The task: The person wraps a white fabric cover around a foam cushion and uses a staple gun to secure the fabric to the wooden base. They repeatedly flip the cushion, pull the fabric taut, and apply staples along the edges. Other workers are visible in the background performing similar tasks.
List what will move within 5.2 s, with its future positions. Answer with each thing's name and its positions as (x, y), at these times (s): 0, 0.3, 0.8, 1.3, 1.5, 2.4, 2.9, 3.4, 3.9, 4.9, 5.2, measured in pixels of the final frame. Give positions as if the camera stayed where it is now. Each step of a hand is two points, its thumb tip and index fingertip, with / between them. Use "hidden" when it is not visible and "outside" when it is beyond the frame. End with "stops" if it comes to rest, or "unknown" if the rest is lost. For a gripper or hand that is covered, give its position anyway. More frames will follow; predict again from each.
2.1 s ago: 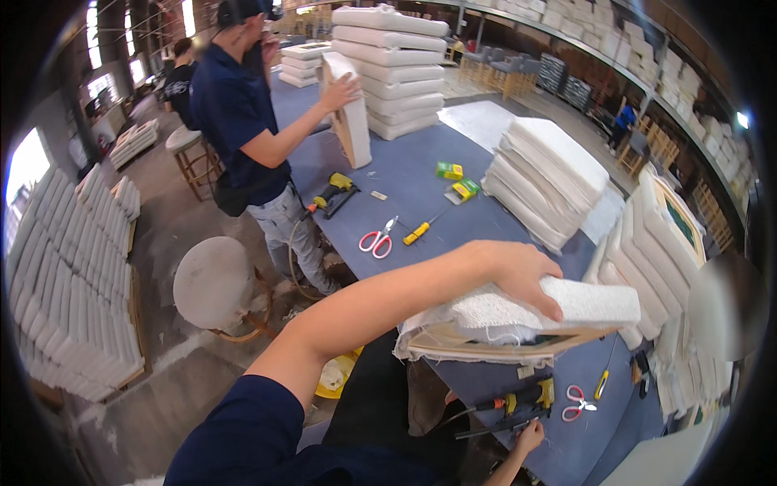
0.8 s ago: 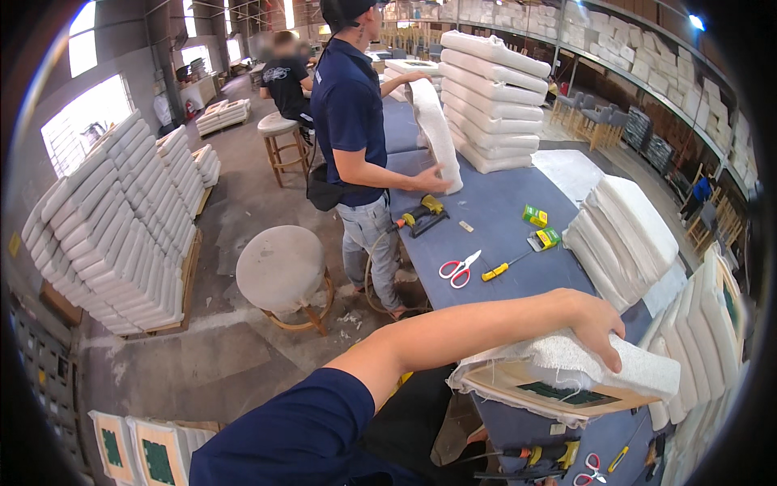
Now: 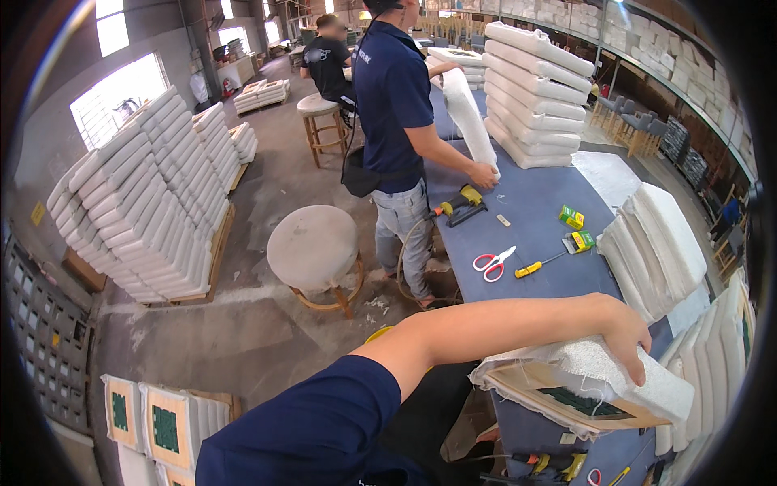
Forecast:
white fabric-covered seat cushion with wooden base: (580, 389) (581, 388) (588, 390) (593, 387) (596, 385) (605, 388) (582, 380) (588, 384) (587, 384) (594, 382) (595, 383)
yellow and black pneumatic staple gun: (546, 467) (550, 468) (555, 458) (550, 460) (548, 458) (549, 462) (547, 449) (554, 453) (553, 455) (557, 450) (562, 448)
left hand: (632, 388)/(636, 354) (634, 389)/(637, 358) (633, 387)/(639, 355) (636, 382)/(637, 353) (634, 381)/(635, 353) (639, 380)/(638, 355) (630, 371)/(630, 343) (638, 378)/(635, 351) (638, 380)/(635, 354) (639, 375)/(638, 347) (639, 372)/(636, 345)
right hand: outside outside (578, 468)/(580, 462) (578, 469)/(571, 464) (574, 471)/(569, 466) (567, 474)/(573, 470) (563, 459)/(574, 456) (567, 463)/(585, 463) (569, 461)/(586, 460) (582, 454)/(597, 456) (596, 448)/(603, 448)

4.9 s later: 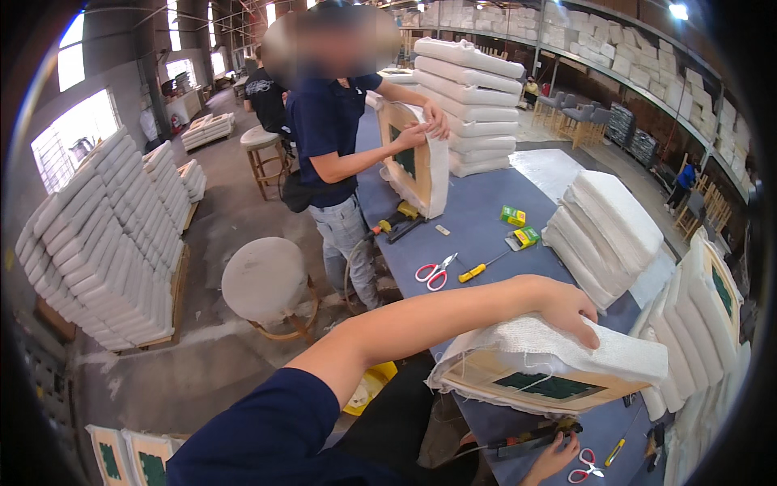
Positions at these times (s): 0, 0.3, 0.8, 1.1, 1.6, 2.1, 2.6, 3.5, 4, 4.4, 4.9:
yellow and black pneumatic staple gun: (538, 436) (545, 433) (538, 426) (537, 426) (536, 426) (533, 428) (530, 421) (546, 426) (532, 425) (533, 428) (539, 428)
left hand: (591, 350)/(588, 324) (590, 347)/(586, 321) (590, 342)/(584, 319) (592, 342)/(585, 320) (591, 339)/(586, 319) (591, 337)/(586, 317) (580, 327)/(577, 307) (587, 316)/(581, 311) (590, 326)/(584, 309) (593, 327)/(583, 312) (583, 320)/(577, 307)
right hand: (565, 435)/(582, 434) (580, 426)/(588, 425) (574, 414)/(578, 417) (576, 408)/(580, 410) (577, 406)/(580, 408) (577, 407)/(579, 411) (538, 415)/(581, 407) (559, 422)/(579, 418) (574, 422)/(581, 421) (574, 424)/(581, 421) (567, 420)/(573, 420)

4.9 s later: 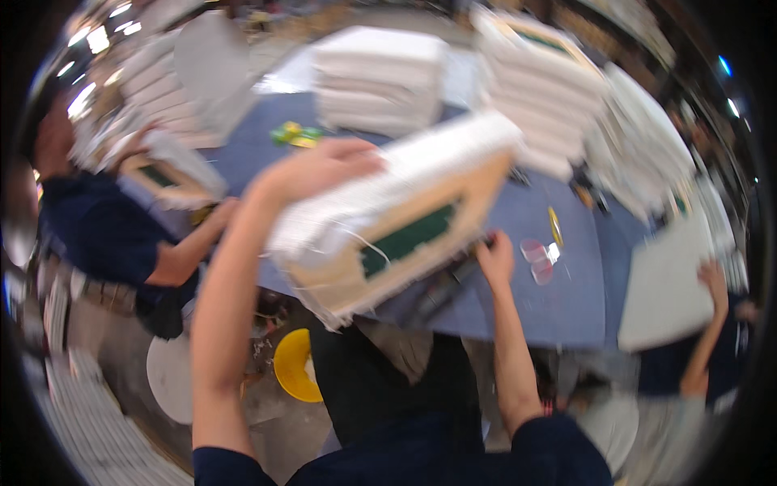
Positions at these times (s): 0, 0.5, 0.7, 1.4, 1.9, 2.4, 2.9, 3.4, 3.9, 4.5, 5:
white fabric-covered seat cushion with wooden base: (395, 219) (400, 212) (393, 214) (389, 223) (399, 220) (399, 210) (402, 209) (405, 206) (402, 207) (389, 228) (388, 231)
yellow-handled screwdriver: (554, 220) (554, 220) (554, 220) (554, 220) (554, 220) (554, 220) (554, 220) (554, 220) (570, 201) (505, 176) (490, 186)
left hand: (381, 167)/(374, 158) (372, 155)/(372, 153) (371, 160)/(371, 155) (390, 160)/(381, 156) (386, 160)/(385, 157) (371, 149)/(371, 154) (371, 150)/(369, 153) (370, 152)/(369, 158) (369, 155)/(366, 164) (375, 151)/(366, 139) (384, 156)/(375, 158)
right hand: (482, 243)/(488, 239) (490, 247)/(490, 237) (490, 247)/(493, 242) (500, 246)/(500, 238) (497, 246)/(497, 241) (470, 257)/(487, 229) (464, 254)/(494, 231) (542, 229)/(562, 219) (568, 203)/(576, 198) (512, 153)/(519, 141) (483, 171)/(496, 156)

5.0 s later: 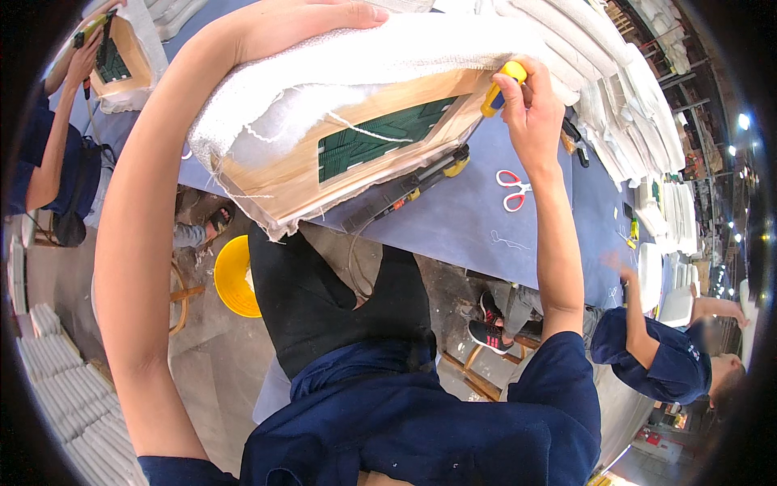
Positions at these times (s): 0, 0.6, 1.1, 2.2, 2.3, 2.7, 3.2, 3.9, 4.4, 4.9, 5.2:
white fabric-covered seat cushion with wooden base: (358, 122) (360, 118) (363, 119) (361, 116) (364, 117) (358, 120) (361, 118) (366, 111) (375, 113) (375, 108) (368, 99)
yellow-handled screwdriver: (498, 94) (499, 100) (509, 104) (524, 124) (530, 128) (555, 177) (563, 210) (557, 248) stops
left hand: (373, 24)/(355, 33) (370, 18)/(357, 23) (372, 21)/(357, 34) (368, 20)/(347, 32) (370, 17)/(351, 33) (351, 12)/(334, 21) (350, 10)/(337, 21) (362, 13)/(343, 29) (363, 23)/(348, 32) (360, 23)/(344, 34) (344, 11)/(328, 2)
right hand: (491, 75)/(508, 65) (491, 86)/(511, 73) (501, 91)/(522, 79) (529, 106)/(544, 97) (538, 109)/(549, 99) (573, 146)/(568, 133) (579, 192)/(583, 185) (481, 233)/(495, 225) (430, 161)/(480, 145) (461, 154)/(466, 153) (437, 182)/(432, 179)

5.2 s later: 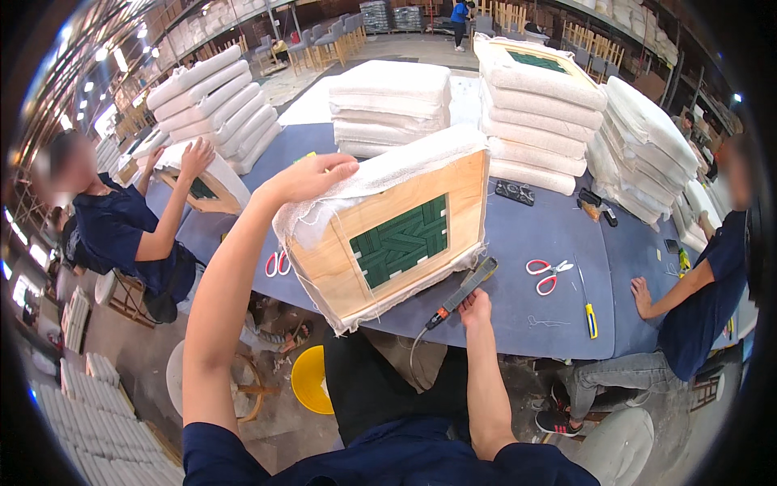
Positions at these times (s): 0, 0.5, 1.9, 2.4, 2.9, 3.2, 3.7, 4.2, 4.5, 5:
white fabric-covered seat cushion with wooden base: (386, 228) (384, 227) (378, 221) (377, 224) (385, 228) (367, 229) (371, 245) (376, 231) stops
yellow and black pneumatic staple gun: (466, 288) (475, 283) (368, 266) (407, 244) (400, 246) (398, 249) (389, 282) (381, 284) (402, 261) (373, 260)
left hand: (355, 174)/(349, 164) (354, 189)/(343, 159) (344, 180)/(357, 163) (349, 208)/(367, 174) (356, 224)/(380, 183) (345, 218)/(349, 176) (325, 195)/(347, 183) (336, 220)/(355, 192) (327, 227)/(346, 191) (327, 240)/(352, 195)
right hand: (473, 285)/(469, 283) (469, 274)/(479, 270) (363, 271)/(365, 249) (386, 260)/(390, 250) (379, 259)/(385, 256) (361, 256)/(358, 253) (374, 297)/(382, 294) (367, 300)/(373, 280) (378, 275)/(381, 268) (357, 277)/(360, 263)

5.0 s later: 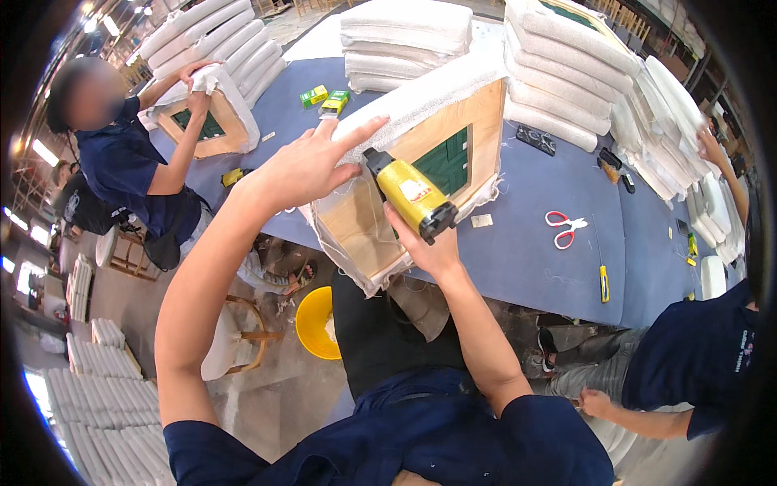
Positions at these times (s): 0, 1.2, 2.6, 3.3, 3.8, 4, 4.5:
white fabric-covered seat cushion with wooden base: (407, 164) (420, 164) (494, 260) (426, 224) (425, 222) (431, 221) (431, 218)
yellow and black pneumatic staple gun: (410, 194) (393, 209) hidden (565, 265) stops
left hand: (353, 170)/(386, 121) (329, 170)/(356, 132) (377, 258)/(388, 261) (362, 276)/(351, 252) (366, 281)/(356, 258) (368, 280)/(360, 257) (375, 281)/(369, 258)
right hand: (387, 213)/(391, 198) (375, 228)/(385, 206) (564, 265)/(593, 242) (269, 368)/(229, 320) (448, 221)/(467, 194) (413, 210)/(428, 179) (458, 186)/(469, 167)

